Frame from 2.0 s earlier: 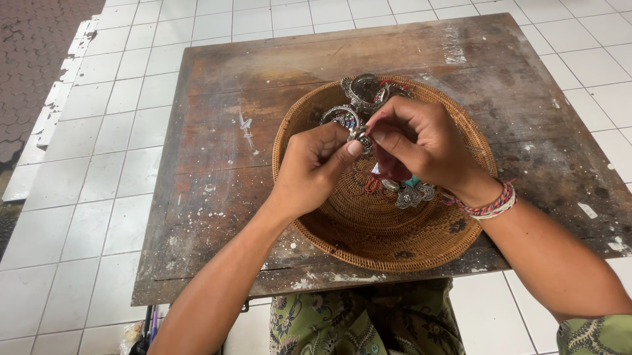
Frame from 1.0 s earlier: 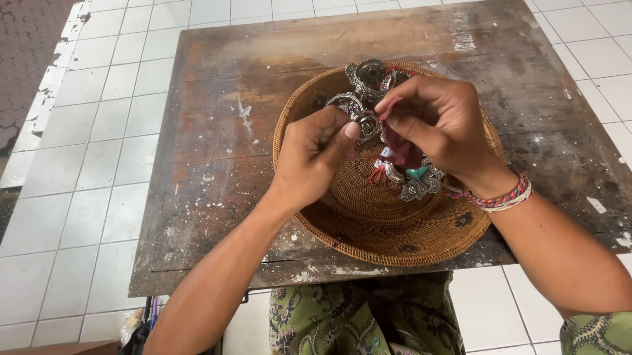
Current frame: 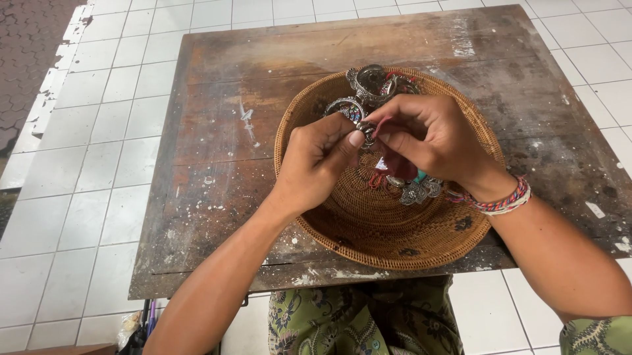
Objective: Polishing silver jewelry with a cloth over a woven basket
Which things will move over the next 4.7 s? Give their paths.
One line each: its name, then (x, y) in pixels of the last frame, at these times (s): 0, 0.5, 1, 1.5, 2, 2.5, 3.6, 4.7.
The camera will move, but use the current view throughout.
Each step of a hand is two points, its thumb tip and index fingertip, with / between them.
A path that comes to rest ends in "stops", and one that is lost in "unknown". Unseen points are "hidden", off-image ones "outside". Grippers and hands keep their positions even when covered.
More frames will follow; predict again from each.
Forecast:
silver rose-shaped ring: (365, 132) (367, 132) (365, 128) (369, 134) (366, 130) (366, 129) (368, 128) (385, 124)
left hand: (361, 134)/(362, 147) (363, 135)/(364, 149) (359, 130)/(361, 147) (361, 133)/(363, 146) (365, 135)/(364, 150) (365, 133)/(365, 150) (368, 132)/(366, 152) (393, 142)/(380, 112)
right hand: (381, 139)/(367, 126) (382, 128)/(373, 128) (380, 127)/(369, 122) (387, 128)/(386, 117) (371, 145)/(365, 120) (374, 140)/(365, 124) (372, 139)/(373, 130) (390, 114)/(395, 110)

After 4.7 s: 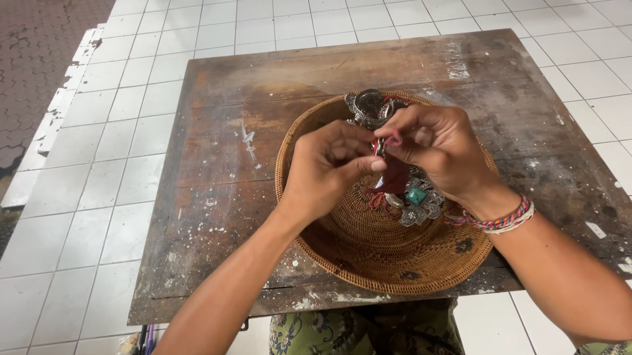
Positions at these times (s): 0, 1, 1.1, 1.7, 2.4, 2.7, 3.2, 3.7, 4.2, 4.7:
silver rose-shaped ring: (380, 149) (376, 150) (375, 149) (370, 154) (363, 150) (364, 155) (359, 148) (354, 140) hidden hidden
maroon polishing cloth: (394, 166) (412, 144) (409, 148) (397, 164) (393, 157) (395, 163) (385, 161) (396, 146) (385, 164) (383, 162)
left hand: (388, 167)/(375, 138) (368, 157)/(369, 150) (366, 156)/(369, 151) (365, 157)/(374, 154) (366, 161)/(370, 152) (369, 166)/(375, 156) (371, 165)/(378, 153) (357, 150)/(353, 148) (377, 164)/(372, 161) (362, 160)/(364, 151)
right hand: (385, 140)/(389, 136) (393, 126)/(404, 118) (390, 123)/(395, 120) (377, 145)/(376, 144) (377, 148)/(371, 151) (379, 151)/(385, 160) (377, 153)/(386, 158) (393, 134)/(397, 128) (375, 153)/(374, 160) (383, 149)/(374, 144)

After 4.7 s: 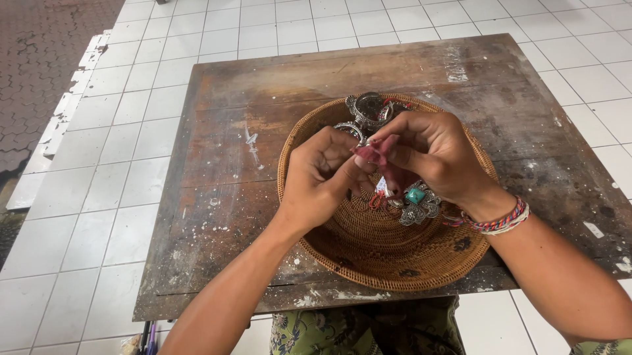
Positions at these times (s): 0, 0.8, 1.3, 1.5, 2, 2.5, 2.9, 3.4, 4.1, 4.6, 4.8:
silver rose-shaped ring: hidden (367, 152) (367, 155) (370, 156) (363, 161) (375, 154) hidden hidden (368, 165) hidden hidden
maroon polishing cloth: (383, 161) (367, 175) (368, 177) (368, 180) (374, 177) (403, 139) (386, 166) (386, 163) (381, 157) (373, 164) (372, 166)
left hand: (364, 160)/(365, 151) (361, 152)/(359, 164) (363, 152)/(360, 168) (362, 155)/(359, 170) (357, 152)/(357, 168) (369, 166)/(365, 156) (382, 177)/(369, 162) (375, 178)/(366, 169) (376, 170)/(358, 167) (366, 170)/(361, 164) (362, 168)/(359, 163)
right hand: (384, 148)/(375, 143) (372, 170)/(366, 137) (363, 180)/(359, 146) (362, 180)/(358, 148) (376, 171)/(371, 164) (397, 120)/(398, 122) (379, 145)/(379, 140) (376, 151)/(381, 151) (390, 152)/(386, 144) (371, 161)/(374, 154) (370, 162)/(369, 157)

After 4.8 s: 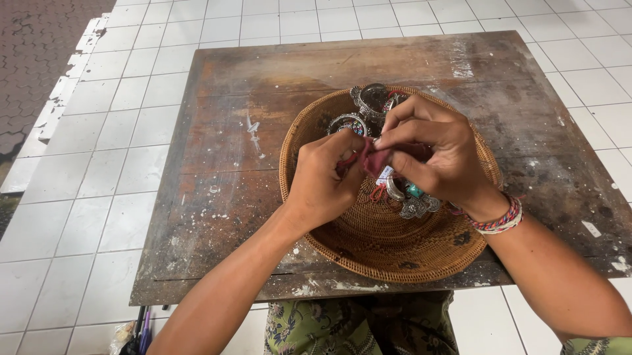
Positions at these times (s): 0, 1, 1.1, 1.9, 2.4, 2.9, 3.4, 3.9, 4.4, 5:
maroon polishing cloth: (379, 157) (388, 163) (391, 164) (393, 161) (395, 157) (411, 119) (389, 154) (389, 155) (386, 154) (389, 159)
left hand: (368, 159)/(366, 154) (377, 165)/(374, 158) (378, 165)/(375, 159) (375, 162)/(370, 153) (376, 152)/(374, 141) (369, 147)/(368, 141) (383, 157)/(383, 146) (374, 159)/(378, 145) (378, 162)/(378, 147) (374, 161)/(376, 151)
right hand: (377, 152)/(376, 148) (388, 156)/(387, 150) (389, 154)/(387, 151) (391, 146)/(384, 127) (386, 138)/(380, 132) (417, 101)/(414, 95) (386, 136)/(374, 130) (385, 140)/(376, 131) (388, 144)/(376, 136) (384, 148)/(374, 138)

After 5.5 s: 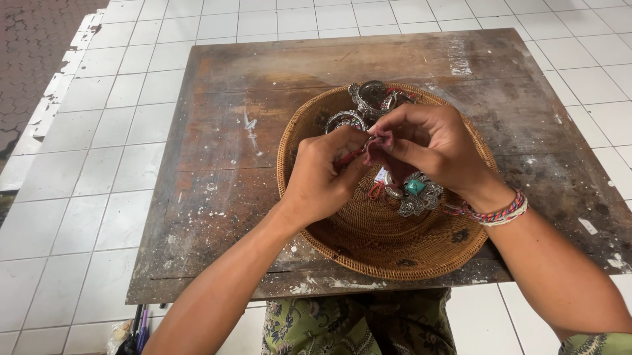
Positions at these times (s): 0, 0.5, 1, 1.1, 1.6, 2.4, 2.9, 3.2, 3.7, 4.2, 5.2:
right hand: (382, 142)/(372, 133) (380, 138)/(369, 135) (384, 135)/(372, 133) (382, 137)/(371, 136) (382, 149)/(370, 138) (381, 142)/(372, 131) (379, 140)/(371, 133) (384, 135)/(380, 132) (378, 150)/(375, 134) (374, 158)/(377, 144) (378, 151)/(375, 141)

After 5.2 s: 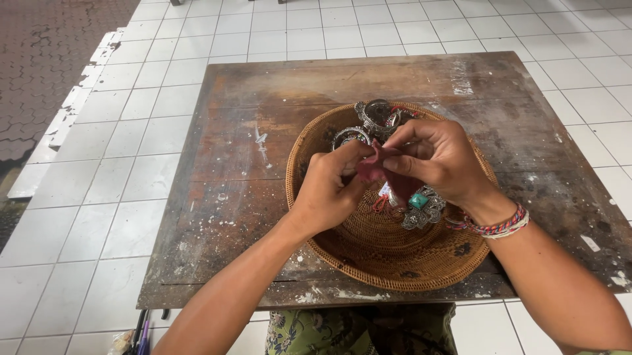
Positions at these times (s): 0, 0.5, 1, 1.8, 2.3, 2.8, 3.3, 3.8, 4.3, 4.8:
maroon polishing cloth: (386, 171) (389, 171) (380, 171) (380, 166) (381, 176) (383, 177) (378, 180) stops
left hand: (379, 174)/(382, 161) (375, 170)/(379, 162) (378, 167)/(375, 171) (370, 164)/(368, 172) (373, 161)/(369, 177) (368, 159)/(367, 177) (365, 160)/(365, 172) (365, 154)/(368, 172) (372, 161)/(371, 174) (374, 162)/(370, 174)
right hand: (382, 166)/(380, 156) (385, 158)/(385, 149) (378, 175)/(380, 163) (379, 173)/(376, 146) (383, 180)/(380, 160) (383, 173)/(375, 153) (380, 178)/(370, 149) (377, 181)/(368, 150) (380, 182)/(370, 157) (376, 179)/(363, 153)

